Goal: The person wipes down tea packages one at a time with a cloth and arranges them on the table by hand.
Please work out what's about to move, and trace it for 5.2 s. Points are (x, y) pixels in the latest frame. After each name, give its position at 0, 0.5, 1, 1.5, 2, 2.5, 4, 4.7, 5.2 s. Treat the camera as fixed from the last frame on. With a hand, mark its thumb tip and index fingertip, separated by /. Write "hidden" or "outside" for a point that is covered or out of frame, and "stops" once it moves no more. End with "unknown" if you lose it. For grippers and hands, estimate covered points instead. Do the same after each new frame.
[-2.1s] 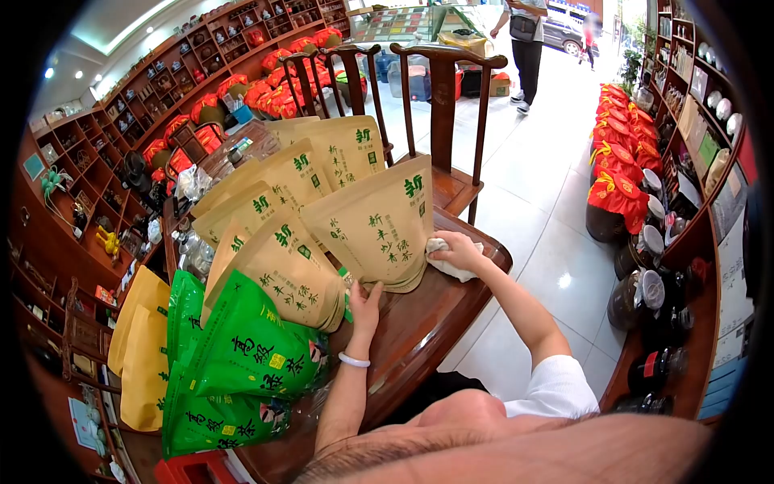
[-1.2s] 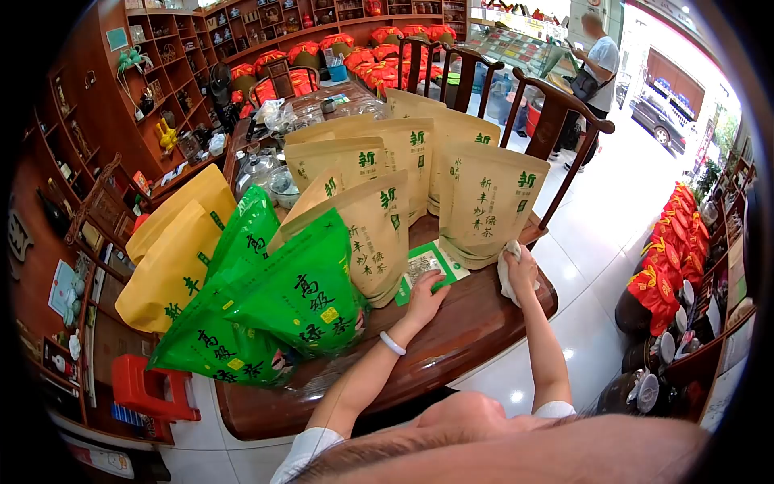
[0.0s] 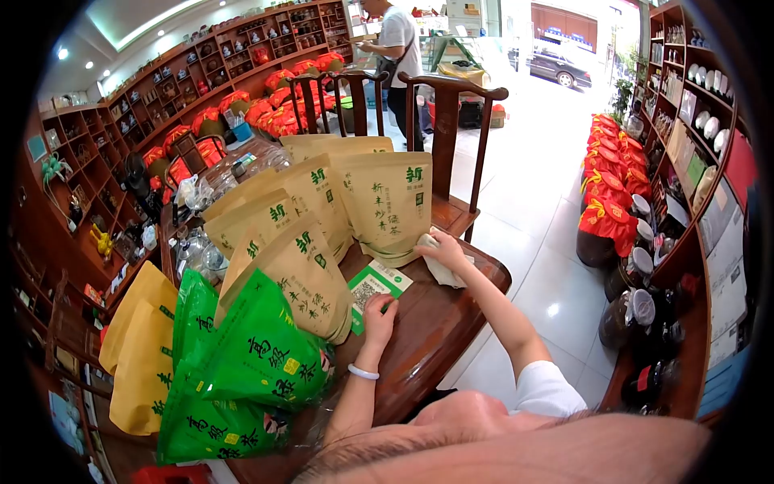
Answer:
kraft paper tea pouch: (389, 206) (380, 200) (360, 204) (347, 198) (333, 197) (336, 196) (374, 179) (375, 172) (366, 176)
right hand: (419, 248)/(430, 230) (418, 238)/(417, 233) (419, 236)/(416, 221) (401, 236)/(396, 227) (389, 226)/(386, 220) (393, 212)/(399, 219) (408, 226)/(404, 213) (395, 217)/(391, 207) (385, 219)/(380, 208)

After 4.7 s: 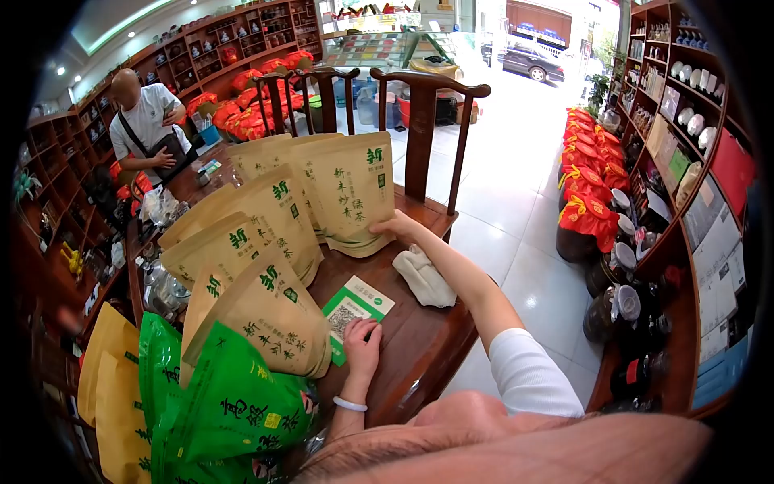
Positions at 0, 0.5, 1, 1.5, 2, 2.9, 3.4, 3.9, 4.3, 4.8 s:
white cloth: (424, 277) (424, 277) (424, 277) (424, 277) (424, 277) (424, 277) (424, 277) (437, 288) (430, 308) (415, 163)
kraft paper tea pouch: (350, 191) (338, 196) (310, 197) (293, 188) (280, 198) stops
kraft paper tea pouch: (277, 215) (277, 215) (277, 215) (277, 215) (277, 215) (326, 229) (351, 252) (362, 252) stops
right hand: (372, 231)/(367, 220) (360, 234)/(354, 221) (340, 232)/(336, 221) (318, 230)/(317, 216) (332, 214)/(338, 215) (369, 206)/(372, 211) (398, 223)/(400, 229) (416, 263)/(417, 245) (437, 330)/(434, 304) (418, 184)/(429, 149)

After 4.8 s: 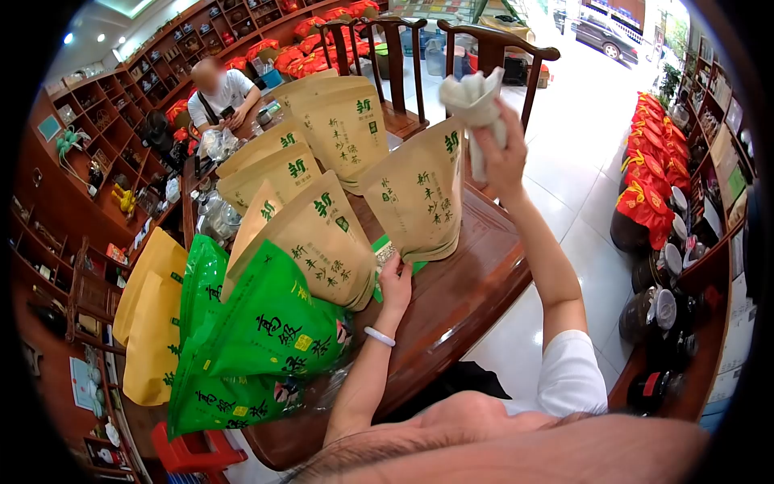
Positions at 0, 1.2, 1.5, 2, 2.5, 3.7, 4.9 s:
white cloth: (475, 109) (468, 214) (460, 152) (465, 244) (437, 263) (465, 233) hidden
right hand: (477, 130)/(490, 97) (478, 202)/(480, 178) (476, 156)/(481, 125) (466, 257)/(459, 243) (433, 281)/(424, 268) (458, 250)/(456, 237) unknown

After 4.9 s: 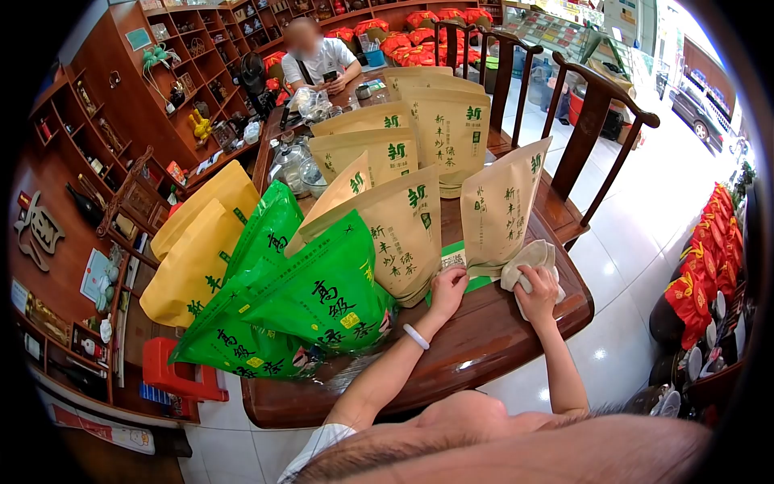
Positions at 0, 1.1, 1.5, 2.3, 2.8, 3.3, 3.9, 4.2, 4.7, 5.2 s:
white cloth: hidden hidden (531, 266) (533, 265) (490, 293) (572, 229) (528, 270) stops

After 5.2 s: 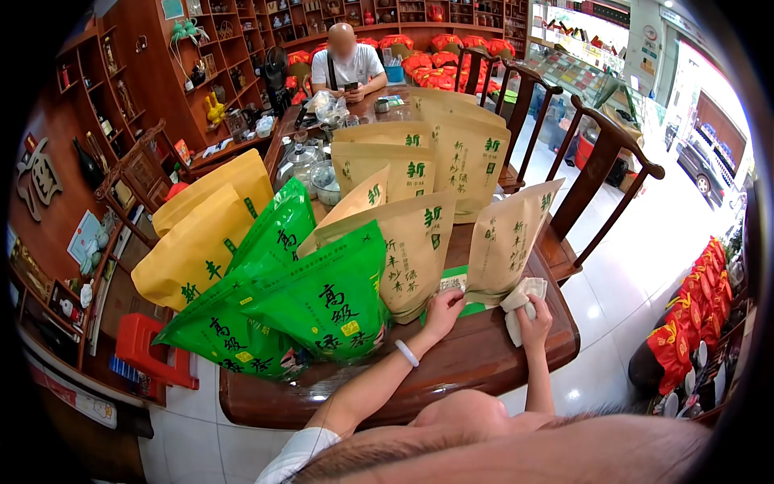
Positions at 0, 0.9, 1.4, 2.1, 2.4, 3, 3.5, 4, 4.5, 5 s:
white cloth: (521, 304) (522, 303) (522, 303) (522, 303) (515, 307) (518, 226) (498, 326) stops

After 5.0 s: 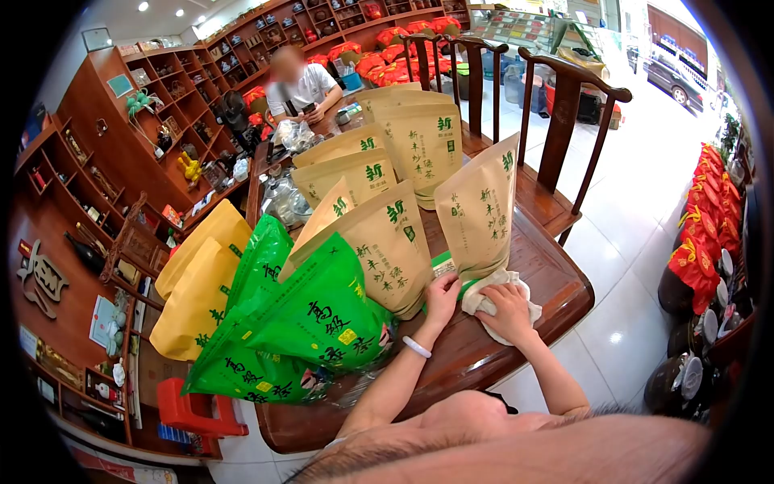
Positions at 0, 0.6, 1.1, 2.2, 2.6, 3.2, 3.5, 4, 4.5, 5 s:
white cloth: (498, 301) (499, 302) hidden (507, 292) (509, 225) (508, 285) stops
kraft paper tea pouch: (480, 211) (480, 211) (480, 211) (480, 211) (480, 211) (480, 211) (478, 208) (478, 204) (458, 170) (454, 169)

